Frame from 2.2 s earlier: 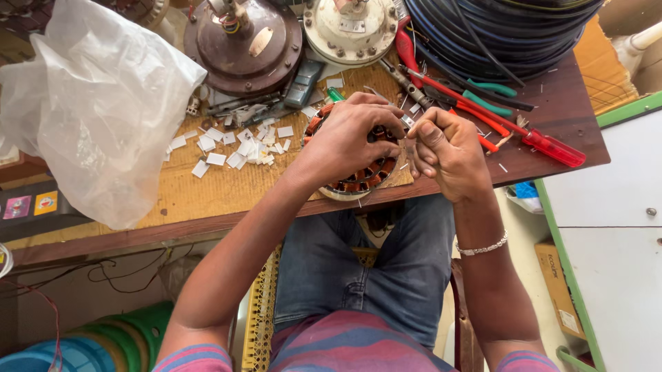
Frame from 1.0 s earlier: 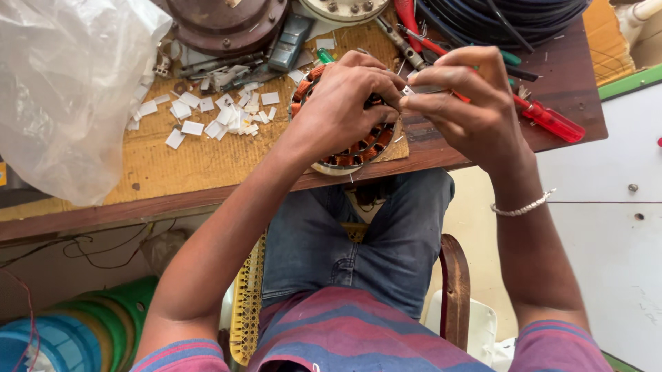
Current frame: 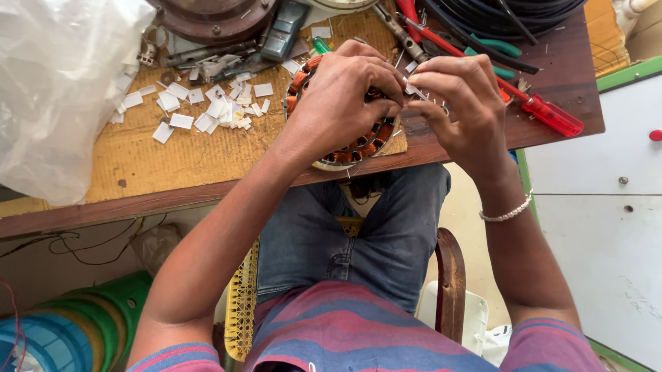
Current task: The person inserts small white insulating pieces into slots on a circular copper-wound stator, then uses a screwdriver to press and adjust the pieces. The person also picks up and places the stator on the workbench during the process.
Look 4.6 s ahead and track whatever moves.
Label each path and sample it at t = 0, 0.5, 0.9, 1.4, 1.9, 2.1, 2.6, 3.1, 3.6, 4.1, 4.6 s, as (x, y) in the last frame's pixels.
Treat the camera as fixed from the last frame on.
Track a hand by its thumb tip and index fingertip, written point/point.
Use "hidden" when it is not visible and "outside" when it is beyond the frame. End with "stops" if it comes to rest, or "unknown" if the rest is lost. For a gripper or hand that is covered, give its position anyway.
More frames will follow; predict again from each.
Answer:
right hand: (409, 103)/(419, 84) (408, 97)/(406, 115) (405, 111)/(412, 101) (433, 66)/(430, 64) (409, 100)/(414, 103) (443, 71)/(427, 77) (414, 96)/(412, 106) (394, 113)/(409, 104) (408, 108)/(416, 106) (438, 82)/(422, 83) (416, 99)/(412, 106)

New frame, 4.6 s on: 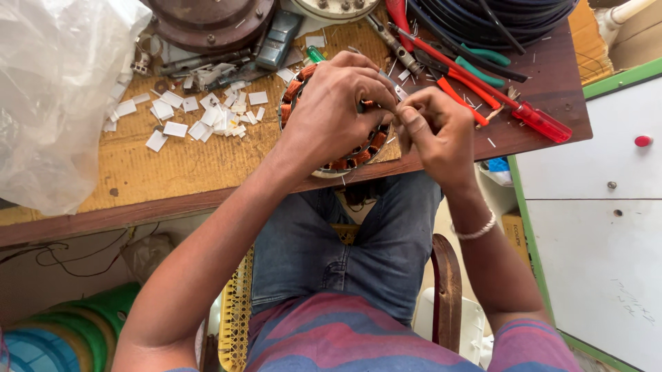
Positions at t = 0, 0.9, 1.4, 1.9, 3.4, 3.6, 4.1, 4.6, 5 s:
right hand: (407, 102)/(403, 110) (404, 108)/(409, 102) (422, 111)/(422, 93) (405, 124)/(406, 112) (400, 111)/(399, 113) (432, 96)/(408, 107) (395, 115)/(408, 106) (402, 112)/(417, 101) (434, 100)/(409, 118)

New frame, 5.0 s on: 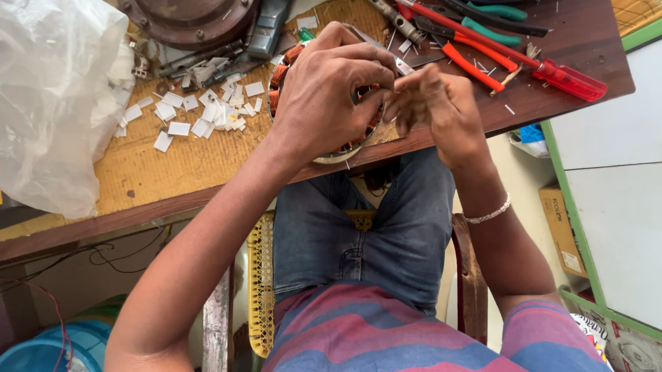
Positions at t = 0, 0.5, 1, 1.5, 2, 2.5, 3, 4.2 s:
thin copper wire lead: (393, 91) (394, 95) (396, 93) (400, 83) (403, 87) (403, 89) (409, 86) (403, 90)
right hand: (421, 75)/(398, 97) (394, 96)/(406, 86) (399, 92)/(407, 81) (426, 80)/(403, 76) (409, 84)/(408, 94) (397, 97)/(414, 82) (418, 84)/(413, 76) (407, 93)/(403, 102)

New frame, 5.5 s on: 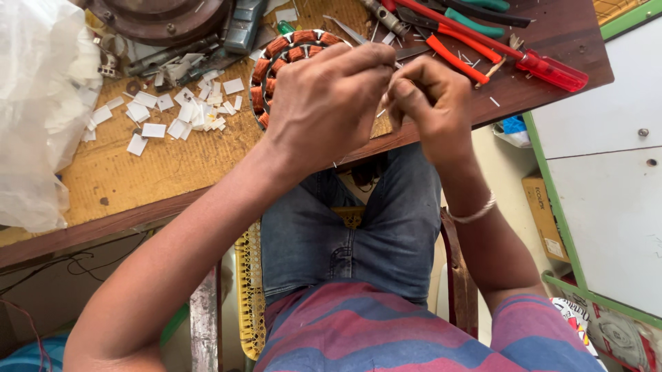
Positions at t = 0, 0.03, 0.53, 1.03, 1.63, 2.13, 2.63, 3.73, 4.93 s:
left hand: (375, 84)/(385, 73) (375, 85)/(385, 73) (382, 83)/(389, 75) (381, 84)/(388, 76) (381, 88)/(389, 75) (382, 88)/(390, 77) (382, 89)/(388, 79) (387, 92)/(393, 80) (381, 89)/(394, 78)
right hand: (401, 78)/(397, 85) (406, 74)/(396, 90) (390, 81)/(405, 73) (413, 83)/(411, 62) (422, 67)/(392, 87) (395, 81)/(406, 78) (394, 87)/(410, 66) (409, 77)/(390, 93) (398, 81)/(391, 84)

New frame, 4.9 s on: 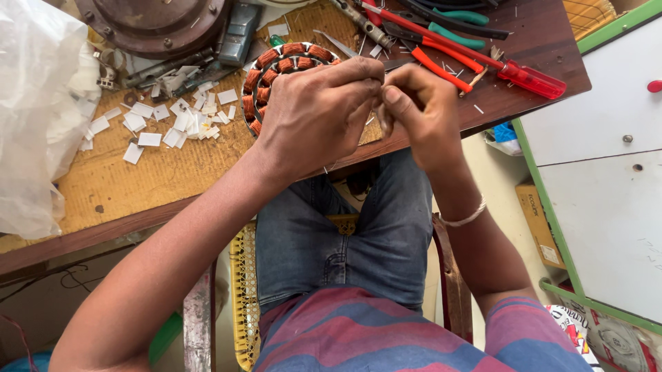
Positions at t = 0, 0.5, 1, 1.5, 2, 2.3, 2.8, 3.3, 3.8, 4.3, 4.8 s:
thin copper wire lead: (383, 87) (381, 84) (390, 75) (387, 84) (384, 87) (383, 79) (380, 86) (382, 85) (388, 83) (384, 87) (381, 87)
right hand: (385, 91)/(379, 93) (376, 92)/(389, 81) (399, 87)/(402, 72) (394, 92)/(379, 110) (383, 90)/(394, 84) (402, 71)/(383, 78) (379, 93)/(389, 83) (380, 96)/(396, 79) (397, 85)/(375, 102) (388, 89)/(392, 83) (376, 102)/(391, 88)

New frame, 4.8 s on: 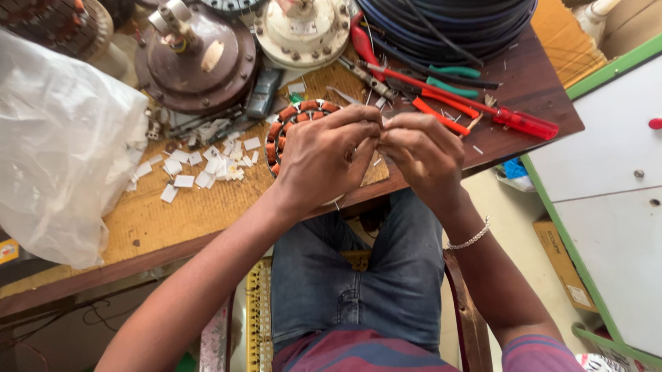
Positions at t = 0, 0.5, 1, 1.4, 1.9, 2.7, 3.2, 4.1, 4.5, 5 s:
right hand: (378, 146)/(389, 135) (381, 140)/(390, 133) (396, 136)/(395, 123) (383, 137)/(390, 133) (381, 145)/(393, 137) (381, 144)/(392, 137) (387, 142)/(401, 124) (385, 144)/(395, 136) (389, 142)/(386, 154) (379, 147)/(392, 135)

